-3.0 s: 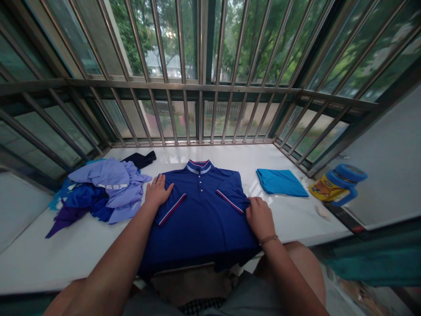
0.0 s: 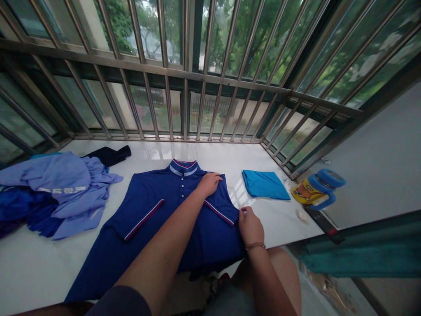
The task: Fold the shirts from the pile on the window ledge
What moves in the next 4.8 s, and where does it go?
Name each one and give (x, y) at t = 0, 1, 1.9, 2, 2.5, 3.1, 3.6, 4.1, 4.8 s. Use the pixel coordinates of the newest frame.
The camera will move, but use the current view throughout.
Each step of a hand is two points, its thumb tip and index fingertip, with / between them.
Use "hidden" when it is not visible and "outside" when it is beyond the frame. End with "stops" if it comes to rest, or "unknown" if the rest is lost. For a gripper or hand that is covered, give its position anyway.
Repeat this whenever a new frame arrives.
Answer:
dark blue polo shirt: (172, 224) (172, 224) (178, 224) (179, 223) (182, 222) (183, 219) (178, 225) (180, 225) (175, 213)
left hand: (219, 181)/(224, 179) (226, 187)/(223, 175) (201, 202)/(206, 190) (178, 194)/(185, 184) (146, 181)/(145, 177) (169, 173)/(169, 169) (151, 183)/(161, 180) (140, 178)/(141, 175) (134, 148)/(133, 147)
right hand: (241, 211)/(241, 212) (217, 223)/(214, 222) (234, 204)/(235, 206) (234, 204)/(234, 206) (231, 198)/(232, 197) (198, 172)/(199, 168) (216, 179)/(209, 179) (223, 176)/(223, 176) (222, 153)/(222, 153)

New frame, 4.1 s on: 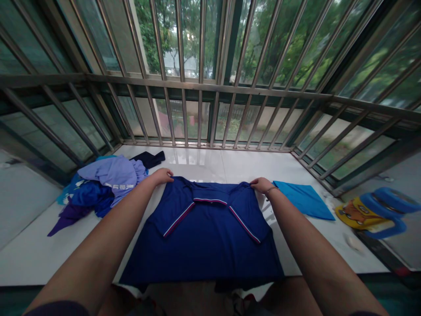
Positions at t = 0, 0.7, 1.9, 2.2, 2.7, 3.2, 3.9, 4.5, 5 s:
dark blue polo shirt: (207, 232) (204, 219) (203, 237) (204, 238) (204, 239) (206, 241) (206, 238) (209, 221) (212, 226)
left hand: (173, 182)/(173, 179) (170, 154)/(169, 154) (147, 229)/(145, 221) (150, 224)/(152, 219) (147, 235)/(148, 228) (146, 236)/(148, 229) (164, 200)/(165, 192) (170, 169)/(167, 169) (155, 236)/(161, 233)
right hand: (251, 186)/(249, 185) (250, 162)/(250, 162) (262, 246)/(258, 235) (266, 239)/(259, 234) (270, 258)/(272, 258) (287, 256)/(289, 263) (258, 213)/(256, 202) (257, 172)/(255, 171) (276, 238)/(268, 231)

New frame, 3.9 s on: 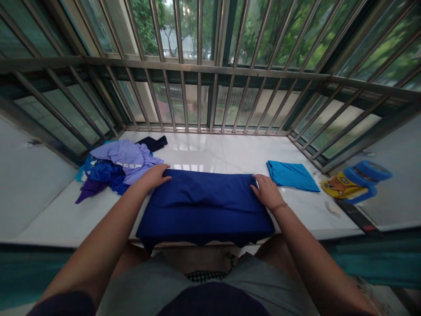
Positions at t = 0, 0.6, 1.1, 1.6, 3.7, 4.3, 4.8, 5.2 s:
dark blue polo shirt: (207, 206) (209, 194) (213, 197) (214, 197) (225, 193) (206, 195) stops
left hand: (170, 177)/(170, 171) (173, 150)/(170, 151) (164, 205)/(169, 203) (161, 219)/(163, 209) (183, 208)/(185, 206) (174, 212)/(181, 204) (179, 206)/(180, 205) (175, 210)/(178, 207)
right hand: (253, 186)/(251, 178) (253, 152)/(251, 151) (267, 205)/(261, 201) (269, 212)/(271, 210) (267, 173)/(273, 173) (184, 213)/(178, 205) (224, 169)/(228, 166) (183, 208)/(178, 203)

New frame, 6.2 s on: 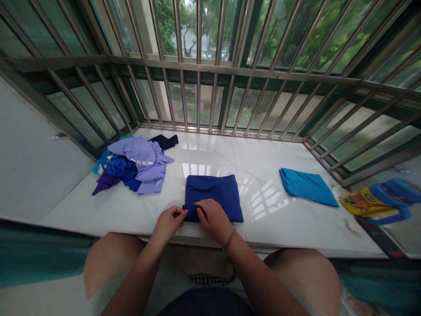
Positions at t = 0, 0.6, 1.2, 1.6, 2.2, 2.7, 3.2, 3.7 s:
dark blue polo shirt: (212, 198) (212, 198) (213, 203) (220, 215) (222, 224) (246, 230) (337, 167) (320, 187)
left hand: (188, 209)/(184, 217) (213, 192)/(210, 183) (201, 208)/(195, 194) (204, 237)/(204, 210) (189, 241)/(205, 228) (213, 250)/(230, 240) (294, 185)/(309, 179) (251, 231)/(256, 228)
right hand: (200, 211)/(195, 206) (218, 189)/(218, 179) (224, 194)/(228, 185) (238, 218)/(241, 204) (237, 250)/(225, 256) (260, 229)/(256, 226) (349, 172)/(344, 166) (296, 208)/(301, 208)

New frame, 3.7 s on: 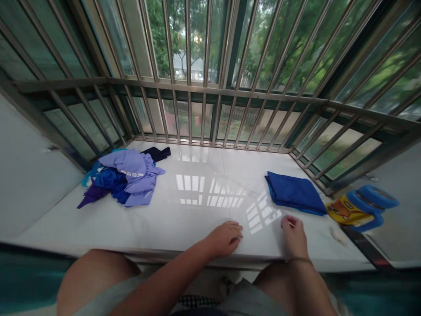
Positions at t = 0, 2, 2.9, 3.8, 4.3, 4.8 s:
lavender printed T-shirt: (136, 173) (197, 272) (168, 256) (186, 249) (182, 272) (192, 231)
left hand: (239, 242)/(244, 239) (184, 244)/(181, 249) (158, 221)/(170, 218) (144, 212)/(150, 208) unknown
right hand: (282, 216)/(287, 217) (226, 281)/(209, 277) (205, 246)/(195, 256) (227, 273)/(238, 259) (274, 266)/(268, 258) (278, 202)/(279, 201)

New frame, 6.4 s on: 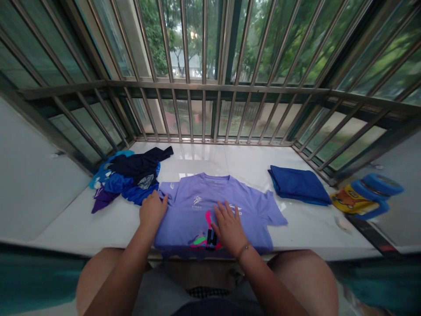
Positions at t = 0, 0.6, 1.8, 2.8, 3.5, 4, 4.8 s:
right hand: (212, 223)/(212, 207) (202, 215)/(205, 200) (210, 221)/(205, 219) (196, 194)/(198, 193) (197, 196)/(198, 197) (198, 192)/(198, 195) unknown

